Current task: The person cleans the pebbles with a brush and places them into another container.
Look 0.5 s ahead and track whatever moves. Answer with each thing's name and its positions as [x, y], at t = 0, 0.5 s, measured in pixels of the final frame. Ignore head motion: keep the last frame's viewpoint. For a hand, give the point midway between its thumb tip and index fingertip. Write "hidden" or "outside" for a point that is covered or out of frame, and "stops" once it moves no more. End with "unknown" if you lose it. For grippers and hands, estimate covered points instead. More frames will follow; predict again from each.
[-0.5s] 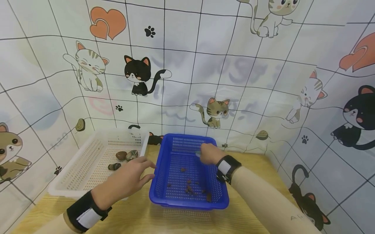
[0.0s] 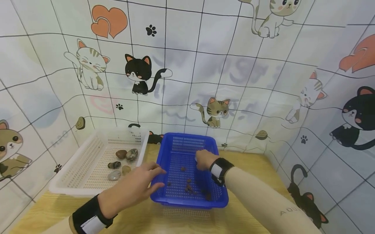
left hand: [167, 179] [179, 184]
right hand: [203, 165] [204, 174]

